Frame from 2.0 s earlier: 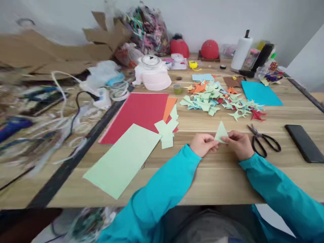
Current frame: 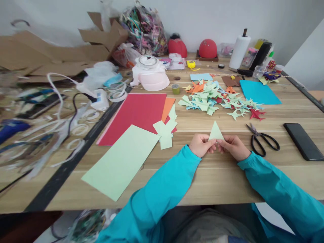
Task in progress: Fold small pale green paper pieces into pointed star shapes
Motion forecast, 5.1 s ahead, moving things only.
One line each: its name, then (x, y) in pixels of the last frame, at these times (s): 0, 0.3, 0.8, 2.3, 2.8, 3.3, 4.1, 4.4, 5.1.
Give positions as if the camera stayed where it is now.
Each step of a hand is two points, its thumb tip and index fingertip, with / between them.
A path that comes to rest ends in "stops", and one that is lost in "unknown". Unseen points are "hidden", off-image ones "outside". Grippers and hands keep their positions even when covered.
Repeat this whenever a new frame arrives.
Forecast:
small pale green folded paper: (216, 132) (214, 132) (213, 131) (212, 138) (213, 136) (215, 134) (215, 132) stops
left hand: (220, 140)/(216, 147) (219, 138)/(215, 144) (218, 135)/(215, 142) (222, 147)/(215, 153) (224, 144)/(212, 151) (220, 138)/(216, 149) (217, 134)/(212, 147) (216, 133)/(212, 147) (214, 132)/(213, 142)
right hand: (218, 141)/(218, 147) (219, 140)/(223, 148) (224, 134)/(228, 150) (218, 143)/(224, 155) (218, 141)/(228, 153) (218, 144)/(218, 148) (221, 138)/(227, 152) (221, 139)/(232, 152) (223, 135)/(234, 150)

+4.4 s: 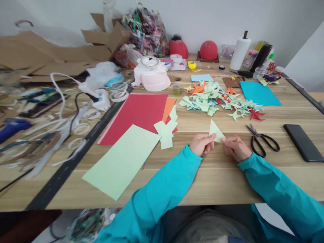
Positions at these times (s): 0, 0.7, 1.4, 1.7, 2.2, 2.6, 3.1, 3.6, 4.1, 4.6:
small pale green folded paper: (215, 132) (217, 131) (222, 135) (221, 135) (221, 135) (216, 131) (215, 133) (216, 131) (224, 140) (225, 142)
left hand: (216, 134)/(213, 147) (215, 132)/(213, 142) (220, 140)/(217, 149) (221, 140)/(218, 148) (221, 142)/(214, 151) (218, 136)/(214, 145) (220, 139)/(213, 148) (217, 134)/(216, 144) (223, 143)/(218, 152) (223, 144)/(218, 152)
right hand: (222, 139)/(233, 153) (224, 135)/(235, 151) (218, 144)/(219, 149) (219, 146)/(220, 149) (218, 145)/(229, 152) (221, 138)/(223, 147) (219, 141)/(229, 152) (226, 134)/(231, 149) (226, 135)/(223, 147) (221, 140)/(220, 148)

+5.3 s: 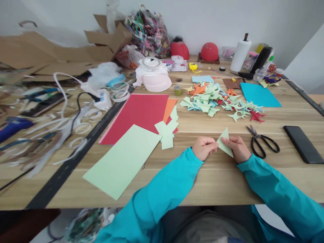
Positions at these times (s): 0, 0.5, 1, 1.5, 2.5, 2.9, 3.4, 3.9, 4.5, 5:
small pale green folded paper: (225, 142) (225, 140) (225, 141) (227, 146) (220, 136) (218, 132) (212, 136) (212, 136) (215, 134) (221, 136)
left hand: (219, 143)/(216, 152) (215, 137)/(212, 148) (218, 138)/(215, 145) (222, 146)/(219, 151) (222, 142)/(214, 147) (219, 137)/(212, 146) (224, 142)/(218, 148) (223, 142)/(218, 149) (221, 141)/(220, 146) (225, 144)/(221, 151)
right hand: (222, 140)/(220, 147) (223, 137)/(224, 145) (222, 139)/(221, 146) (221, 141)/(224, 144) (218, 145)/(222, 152) (218, 143)/(218, 147) (222, 138)/(227, 146) (223, 139)/(227, 147) (225, 135)/(232, 143) (219, 144)/(224, 153)

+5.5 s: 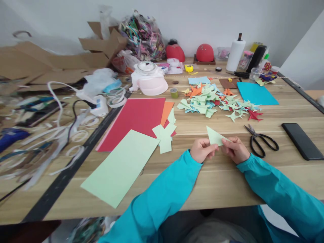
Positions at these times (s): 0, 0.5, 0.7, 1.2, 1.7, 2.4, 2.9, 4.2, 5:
left hand: (221, 144)/(218, 151) (220, 142)/(217, 151) (219, 142)/(216, 150) (217, 139)/(213, 144) (220, 141)/(213, 148) (211, 134)/(210, 143) (207, 130)/(209, 141) (217, 140)/(214, 131) (219, 144)/(217, 134)
right hand: (222, 139)/(227, 152) (227, 133)/(229, 149) (228, 133)/(232, 149) (229, 133)/(231, 150) (216, 146)/(218, 157) (217, 146)/(220, 156) (216, 144)/(220, 154) (222, 138)/(218, 139) (221, 140)/(218, 140)

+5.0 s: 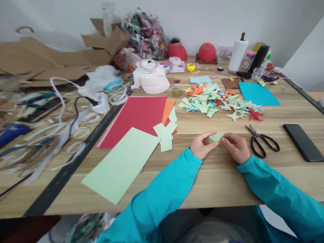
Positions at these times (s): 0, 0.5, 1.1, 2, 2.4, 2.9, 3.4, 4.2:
left hand: (220, 143)/(218, 133) (220, 145)/(220, 133) (218, 142)/(218, 135) (217, 140)/(214, 131) (218, 142)/(215, 132) (218, 143)/(216, 133) (217, 141)/(216, 132) (209, 141)/(216, 135)
right hand: (222, 140)/(219, 139) (221, 141)/(219, 140) (223, 138)/(222, 137) (221, 140)/(218, 133) (220, 143)/(219, 136) (220, 144)/(218, 137) (222, 138)/(221, 133) (222, 139)/(218, 136)

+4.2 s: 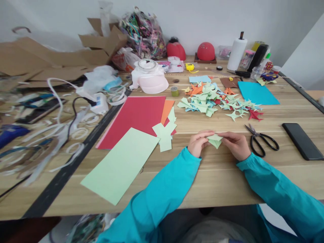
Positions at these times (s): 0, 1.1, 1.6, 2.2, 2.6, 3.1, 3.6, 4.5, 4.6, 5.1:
small pale green folded paper: (215, 140) (211, 141) (211, 141) (211, 141) (211, 142) (211, 144) (211, 146) (213, 147) stops
left hand: (209, 141)/(215, 134) (214, 137)/(209, 130) (213, 135)/(208, 130) (213, 136)/(209, 131) (214, 137)/(210, 132) (216, 139)/(212, 135) (216, 138)/(213, 136) (215, 138)/(214, 139) (215, 138)/(214, 139) (217, 141)/(215, 141)
right hand: (221, 139)/(217, 135) (221, 141)/(214, 141) (221, 141)/(215, 137) (221, 139)/(221, 148) (219, 142)/(221, 149) (217, 144)/(212, 139) (217, 144)/(213, 139) (216, 143)/(215, 142) stops

